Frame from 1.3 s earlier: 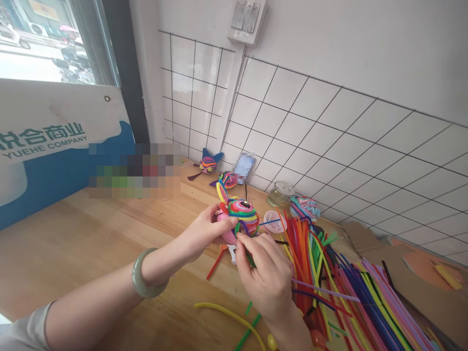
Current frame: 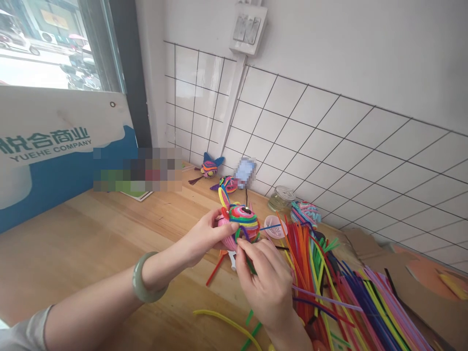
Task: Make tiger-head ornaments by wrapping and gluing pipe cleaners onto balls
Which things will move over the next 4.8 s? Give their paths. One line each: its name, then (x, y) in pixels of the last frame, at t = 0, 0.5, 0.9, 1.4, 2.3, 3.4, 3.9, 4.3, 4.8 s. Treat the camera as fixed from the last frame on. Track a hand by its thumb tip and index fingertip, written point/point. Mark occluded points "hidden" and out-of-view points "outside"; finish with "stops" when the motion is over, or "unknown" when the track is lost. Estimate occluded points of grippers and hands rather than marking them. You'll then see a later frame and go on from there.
green pipe cleaner: (250, 263) (251, 264) (250, 264) (250, 266) (250, 267) (260, 266) (260, 261) (263, 262) (265, 266)
right hand: (243, 247)/(237, 243) (244, 247)/(237, 245) (243, 247)/(236, 242) (244, 249)/(235, 241) (243, 248)/(234, 240) (247, 249)/(241, 248) (251, 249)/(244, 248) stops

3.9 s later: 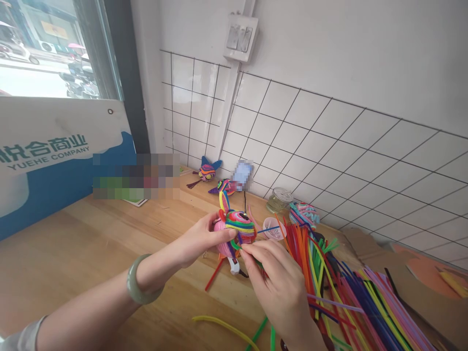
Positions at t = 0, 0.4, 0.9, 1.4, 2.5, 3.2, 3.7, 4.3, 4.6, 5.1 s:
left hand: (241, 231)/(242, 223) (240, 230)/(243, 224) (241, 231)/(243, 225) (241, 232)/(243, 226) (242, 232)/(242, 227) (242, 235)/(242, 225) (243, 235)/(243, 226) (242, 233)/(244, 224) (235, 219)/(244, 225) (245, 241)/(248, 226)

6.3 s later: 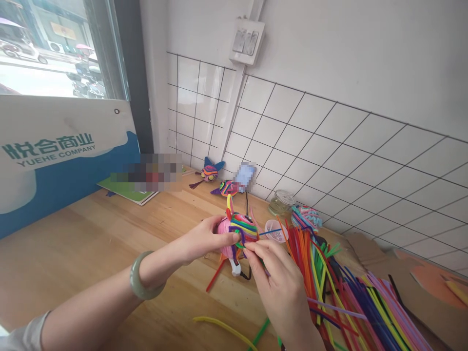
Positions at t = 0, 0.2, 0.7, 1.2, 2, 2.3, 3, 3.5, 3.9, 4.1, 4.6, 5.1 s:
green pipe cleaner: (242, 247) (241, 246) (241, 245) (241, 245) (266, 264) (266, 265) (261, 265) stops
right hand: (251, 251)/(244, 249) (251, 252)/(244, 250) (252, 249)/(244, 249) (250, 250)/(243, 245) (251, 247)/(246, 251) (251, 247)/(247, 254) (248, 250)/(239, 236) (247, 250)/(238, 237) (246, 249)/(238, 236) stops

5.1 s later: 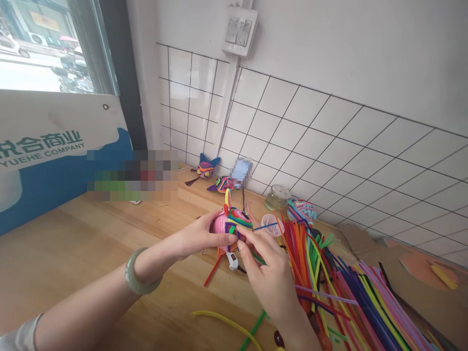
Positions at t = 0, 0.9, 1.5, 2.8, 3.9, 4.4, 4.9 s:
multicolored tiger-head ornament: (233, 228) (228, 216) (218, 210) (236, 193) (245, 218) (247, 227) (249, 227)
green pipe cleaner: (258, 258) (261, 245) (229, 259) (274, 211) (265, 262) (274, 266) (275, 261)
left hand: (241, 238)/(242, 221) (232, 220)/(234, 211) (200, 213)/(224, 205) (227, 194)/(242, 188) (243, 227)/(252, 207) (251, 225)/(254, 209) (256, 233)/(254, 212)
right hand: (244, 241)/(235, 228) (251, 242)/(250, 222) (222, 313)/(214, 292) outside/(75, 279) (257, 251)/(249, 249) (262, 249)/(255, 248) (263, 246)/(257, 246)

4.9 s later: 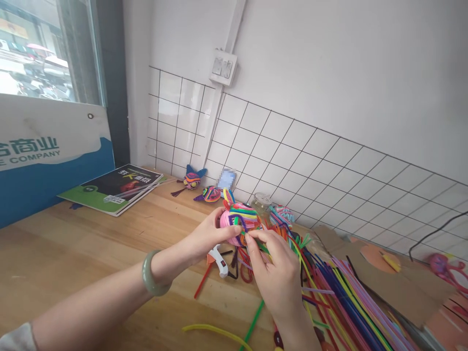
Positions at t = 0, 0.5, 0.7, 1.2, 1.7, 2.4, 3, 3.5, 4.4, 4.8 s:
multicolored tiger-head ornament: (239, 223) (241, 227) (241, 227) (239, 218) (237, 219) (239, 223) (238, 224) (240, 225) (235, 219) (223, 206)
green pipe cleaner: (263, 249) (264, 252) (265, 252) (265, 249) (264, 245) (266, 246) (266, 249) (269, 250) (252, 235) (263, 218)
left hand: (245, 227)/(242, 212) (246, 231)/(241, 217) (247, 230)/(242, 216) (248, 233)/(236, 206) (244, 226)/(237, 209) (245, 225)/(240, 212) (248, 228)/(237, 213) (245, 223)/(242, 218) (245, 221)/(239, 211) (229, 202)/(232, 198)
right hand: (252, 238)/(247, 238) (251, 238)/(247, 240) (252, 239)/(247, 241) (254, 241)/(249, 241) (253, 237)/(251, 236) (252, 237)/(251, 237) (249, 235)/(250, 240) (252, 235)/(253, 240) (259, 235)/(256, 234) (243, 244)/(238, 239)

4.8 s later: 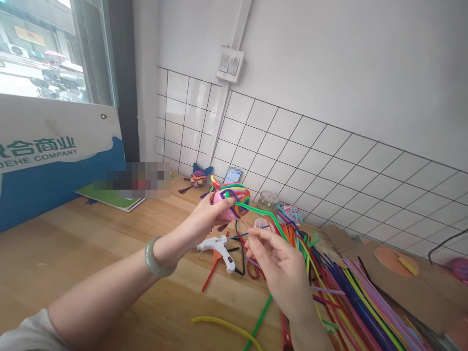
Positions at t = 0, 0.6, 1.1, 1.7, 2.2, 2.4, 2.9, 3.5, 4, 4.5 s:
multicolored tiger-head ornament: (230, 202) (238, 210) (242, 215) (242, 215) (243, 217) (243, 216) (244, 217) (246, 217) (246, 216) (243, 213)
green pipe cleaner: (271, 214) (276, 227) (253, 223) (256, 221) (268, 241) (251, 219) (251, 218) (269, 237) (271, 239) (269, 235)
left hand: (236, 198)/(239, 195) (245, 206)/(248, 201) (248, 210)/(248, 205) (249, 211)/(252, 208) (245, 208)/(254, 211) (240, 206)/(253, 214) (239, 204)/(255, 213) (238, 207)/(256, 216) (239, 208)/(255, 216) (243, 209)/(250, 208)
right hand: (251, 239)/(246, 234) (264, 251)/(257, 248) (262, 237)/(255, 230) (260, 239)/(249, 226) (260, 237)/(250, 223) (261, 238)/(251, 223) (263, 238)/(250, 223) stops

